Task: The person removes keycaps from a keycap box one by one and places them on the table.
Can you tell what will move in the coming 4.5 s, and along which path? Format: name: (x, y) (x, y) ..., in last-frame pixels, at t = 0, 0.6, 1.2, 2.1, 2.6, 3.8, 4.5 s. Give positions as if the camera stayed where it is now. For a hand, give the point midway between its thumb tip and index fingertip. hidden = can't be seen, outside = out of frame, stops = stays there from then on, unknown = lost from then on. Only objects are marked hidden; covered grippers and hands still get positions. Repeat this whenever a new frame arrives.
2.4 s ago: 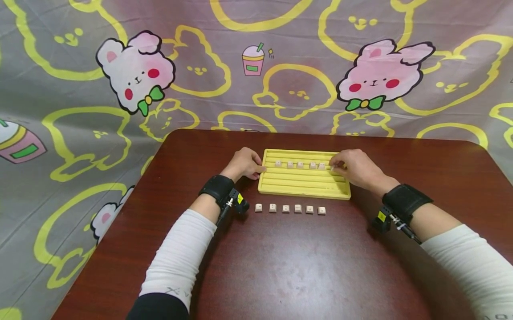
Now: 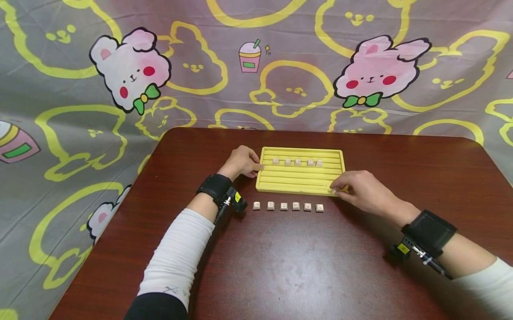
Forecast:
small cream keycap: (333, 190) (334, 199) (333, 205) stops
right hand: (319, 191) (319, 199) (318, 205) (316, 208) (316, 207) (323, 193) (314, 178)

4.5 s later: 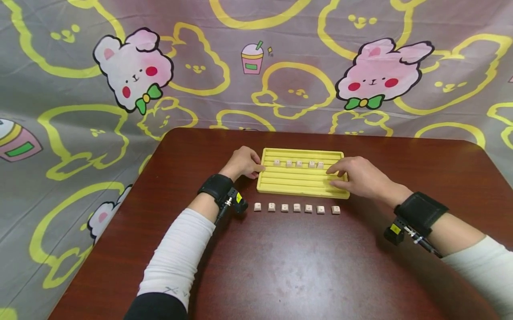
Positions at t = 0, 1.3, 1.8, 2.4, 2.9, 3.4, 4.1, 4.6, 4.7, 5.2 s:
small cream keycap: (321, 165) (321, 165) (320, 165) (320, 164) (322, 164) (323, 165) (328, 168) (332, 177) (332, 179) (337, 185)
right hand: (315, 179) (306, 165) (305, 166) (304, 166) (305, 166) (307, 168) (311, 171) (315, 178) (316, 180) (321, 186)

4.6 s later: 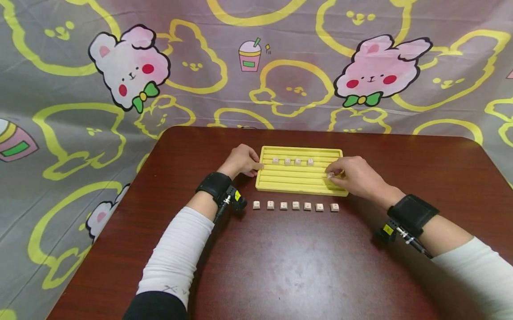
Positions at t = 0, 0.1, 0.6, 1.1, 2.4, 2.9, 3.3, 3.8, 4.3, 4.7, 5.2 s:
small cream keycap: (330, 175) (331, 177) (336, 183) (340, 189) (349, 202) (351, 204) stops
right hand: (314, 176) (314, 178) (320, 184) (323, 189) (331, 202) stops

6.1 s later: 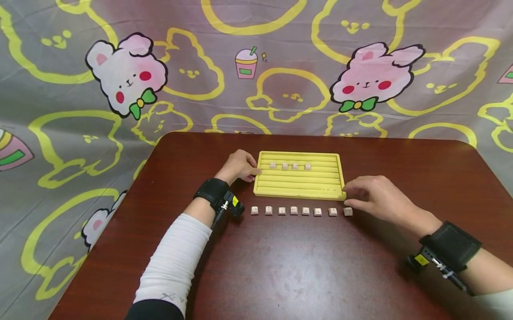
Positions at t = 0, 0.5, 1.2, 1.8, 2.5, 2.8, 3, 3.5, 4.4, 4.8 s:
right hand: (330, 197) (314, 184) (302, 171) (294, 164) stops

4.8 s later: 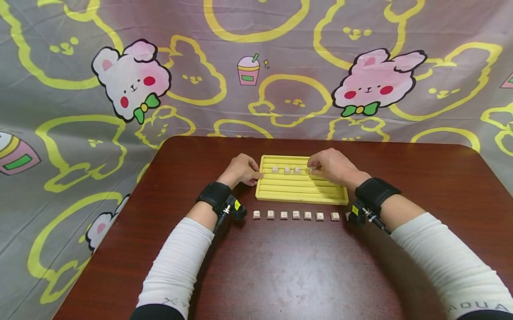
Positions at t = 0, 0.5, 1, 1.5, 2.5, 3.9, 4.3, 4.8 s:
small cream keycap: (310, 170) (312, 170) (315, 171) (319, 175) (332, 188) (346, 195) (355, 198) (359, 203)
right hand: (296, 170) (297, 171) (300, 174) (304, 177) (316, 189) (328, 195) (337, 199) (339, 203)

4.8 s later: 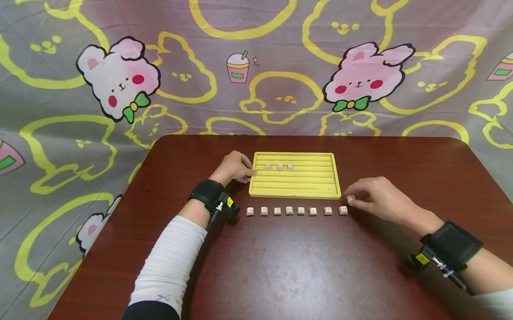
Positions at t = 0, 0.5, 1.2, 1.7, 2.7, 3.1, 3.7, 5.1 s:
small cream keycap: (350, 198) (356, 204) (358, 209) stops
right hand: (332, 199) (338, 205) (340, 209) (339, 209) (339, 210) (343, 210) (343, 201) (290, 177)

